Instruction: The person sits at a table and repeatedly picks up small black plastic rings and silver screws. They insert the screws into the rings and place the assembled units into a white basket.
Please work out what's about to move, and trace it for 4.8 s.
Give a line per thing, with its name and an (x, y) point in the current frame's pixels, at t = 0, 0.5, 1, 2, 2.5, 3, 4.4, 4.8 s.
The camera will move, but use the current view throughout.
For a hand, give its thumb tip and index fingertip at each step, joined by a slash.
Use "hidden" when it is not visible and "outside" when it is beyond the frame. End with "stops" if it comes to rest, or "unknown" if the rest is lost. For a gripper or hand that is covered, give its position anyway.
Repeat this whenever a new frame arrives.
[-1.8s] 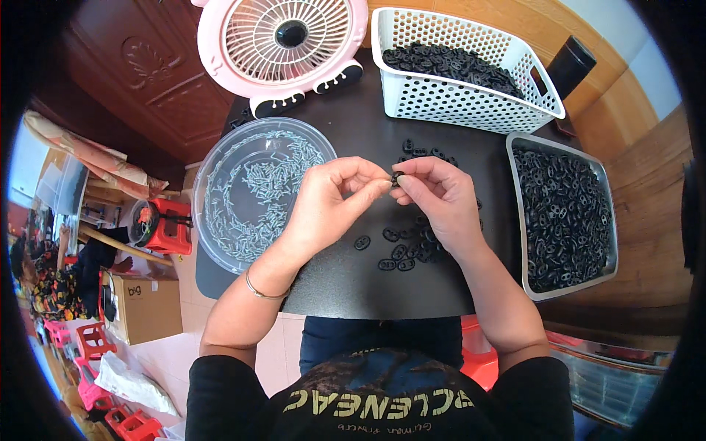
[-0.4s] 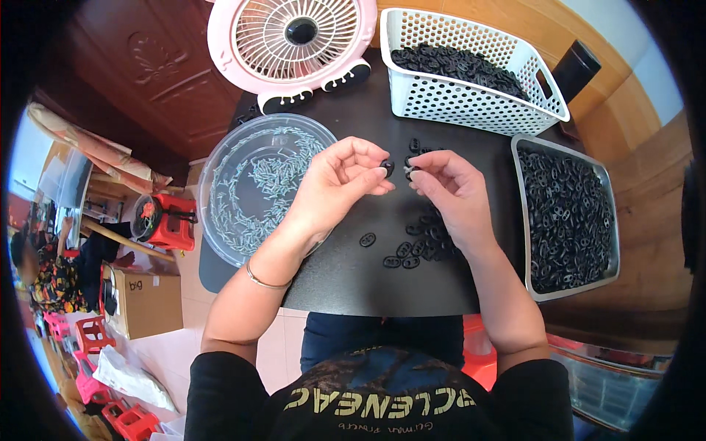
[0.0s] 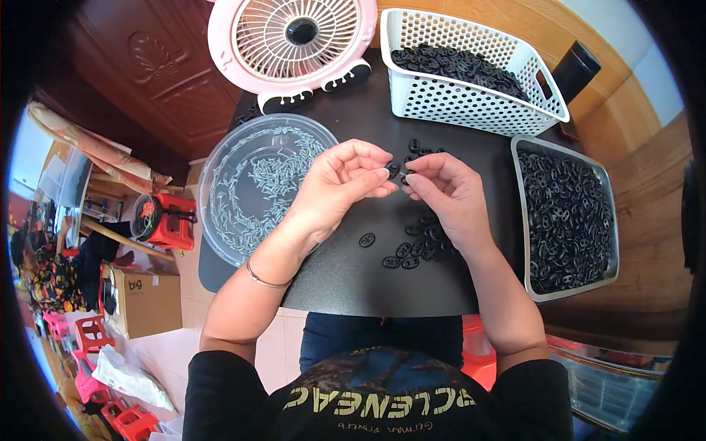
black oval plastic ring: (406, 179) (405, 180) (404, 179) (401, 186) (401, 194) (403, 190) hidden hidden
black oval plastic ring: (392, 170) (396, 172) (399, 172) (400, 178) (400, 188) (401, 186) hidden hidden
right hand: (414, 180)/(411, 168) (411, 181)/(411, 166) (411, 181)/(412, 170) (400, 195)/(401, 163) (393, 206)/(399, 177) (393, 202)/(400, 176) (509, 148)/(530, 104) (593, 63)/(613, 58)

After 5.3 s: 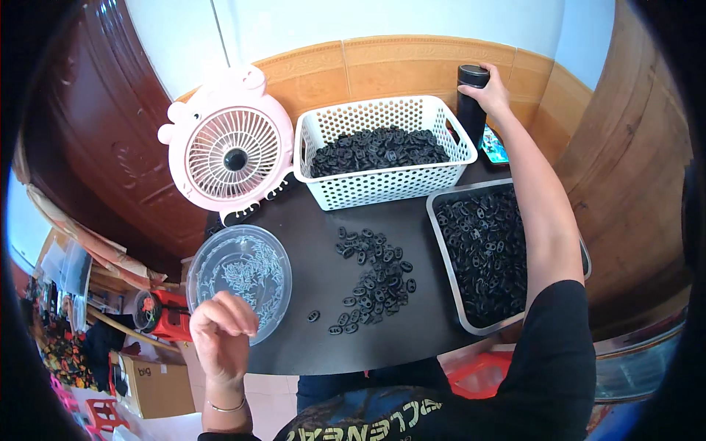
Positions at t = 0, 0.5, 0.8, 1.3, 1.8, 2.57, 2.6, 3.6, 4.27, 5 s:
left hand: (207, 336)/(233, 337) (344, 330)/(341, 312) (334, 326)/(335, 292) (311, 323)/(314, 310) (308, 309)/(309, 296) (241, 291)/(244, 283) (241, 290)/(244, 283) (228, 288)/(227, 283) (234, 284)/(231, 286) (231, 300)/(229, 295)
right hand: (462, 88)/(483, 66) (460, 87)/(484, 67) (466, 88)/(493, 68) (378, 326)/(352, 304) (369, 307)/(362, 302) (383, 313)/(372, 309) (384, 314)/(373, 309) (389, 308)/(380, 299) (329, 258)/(316, 248) (338, 253)/(329, 246)

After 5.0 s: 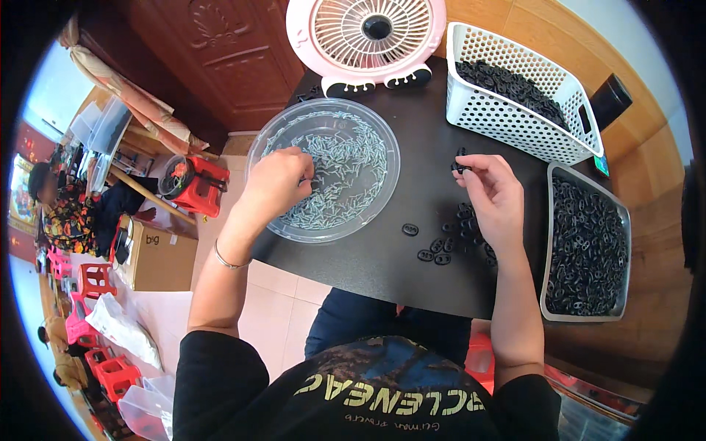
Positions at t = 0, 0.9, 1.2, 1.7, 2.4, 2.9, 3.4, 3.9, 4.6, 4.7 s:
black oval plastic ring: (410, 229) (410, 229) (410, 229) (410, 229) (410, 229) (410, 229) (410, 229) (410, 229) (436, 186) (436, 180)
left hand: (303, 182)/(303, 175) (447, 168)/(452, 161) (438, 173)/(441, 158) (440, 177)/(442, 154) (439, 164)/(438, 160) (441, 177)/(439, 179) (441, 176)/(439, 176) (430, 221)/(430, 206) (433, 193)/(440, 187) (433, 186)/(439, 178)
right hand: (468, 173)/(462, 161) (467, 178)/(458, 164) (460, 185)/(457, 169) (455, 187)/(455, 174) (454, 185)/(455, 174) (453, 185)/(453, 177) (453, 186)/(454, 177) (467, 180)/(463, 167) (462, 183)/(459, 172) (461, 184)/(457, 173)

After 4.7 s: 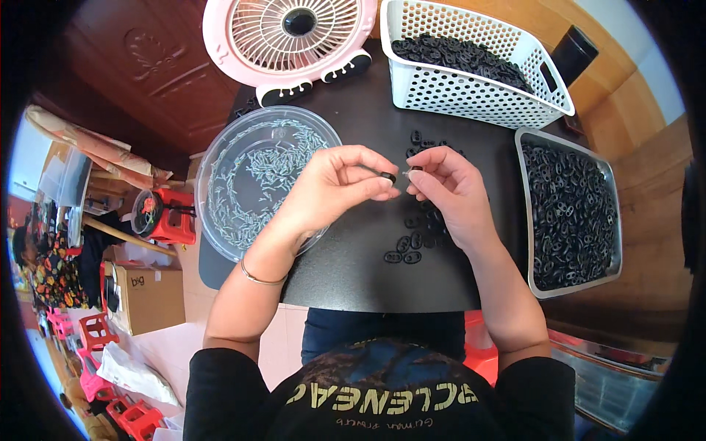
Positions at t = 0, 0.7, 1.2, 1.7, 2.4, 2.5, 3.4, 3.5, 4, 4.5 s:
black oval plastic ring: (387, 178) (391, 168) (393, 169) (399, 170) (400, 171) stops
left hand: (385, 184)/(391, 174) (386, 173)/(389, 155) (388, 177)/(393, 159) (390, 179)/(397, 162) stops
right hand: (416, 176)/(412, 164) (409, 183)/(409, 168) (412, 181)/(414, 167) (414, 180)/(415, 170) (412, 180)/(417, 173) stops

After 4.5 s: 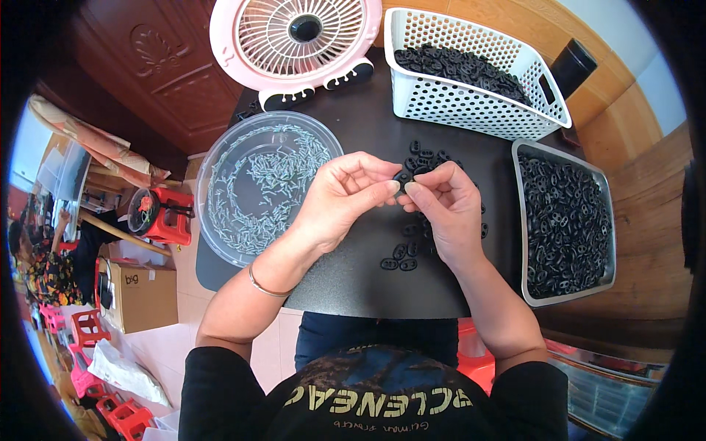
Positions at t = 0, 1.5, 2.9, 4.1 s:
black oval plastic ring: (403, 176) (405, 181) (410, 190) hidden
left hand: (392, 187)/(397, 172) (395, 188)/(400, 171) (395, 189)/(385, 183) (248, 203)/(253, 195)
right hand: (414, 187)/(420, 183) (418, 188)/(418, 169) (399, 204)/(399, 177) (472, 165)/(469, 152)

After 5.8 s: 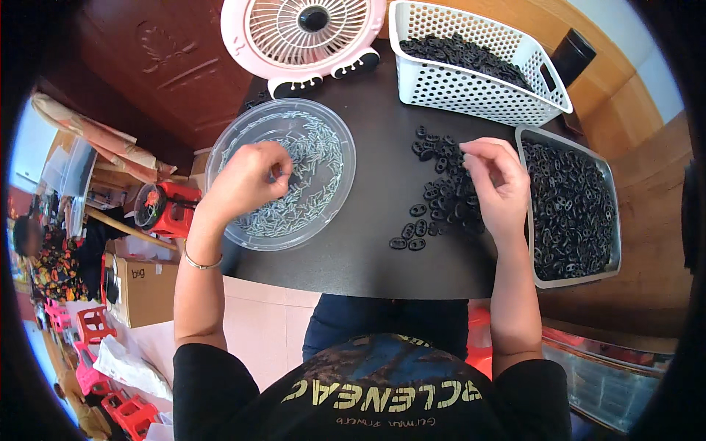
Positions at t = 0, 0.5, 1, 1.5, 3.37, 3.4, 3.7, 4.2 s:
black oval plastic ring: hidden (444, 228) (429, 198) (411, 163) (405, 163) (404, 163) (405, 166) (411, 157)
small silver screw: hidden (421, 182) (411, 177) (397, 163) (399, 162) (399, 162) (401, 166) (404, 156)
left hand: (280, 177)/(281, 173) (412, 188)/(413, 178) (404, 178)/(408, 174) (390, 161)/(391, 150) (396, 164)/(394, 168) (396, 165)/(394, 168) (391, 169)/(391, 167) (372, 143)/(373, 138)
right hand: (469, 160)/(465, 150) (450, 232)/(451, 224) (433, 182)/(432, 173) (417, 169)/(414, 154) (412, 169)/(412, 158) (412, 170)/(411, 159) (412, 169)/(409, 162) (417, 160)/(408, 147)

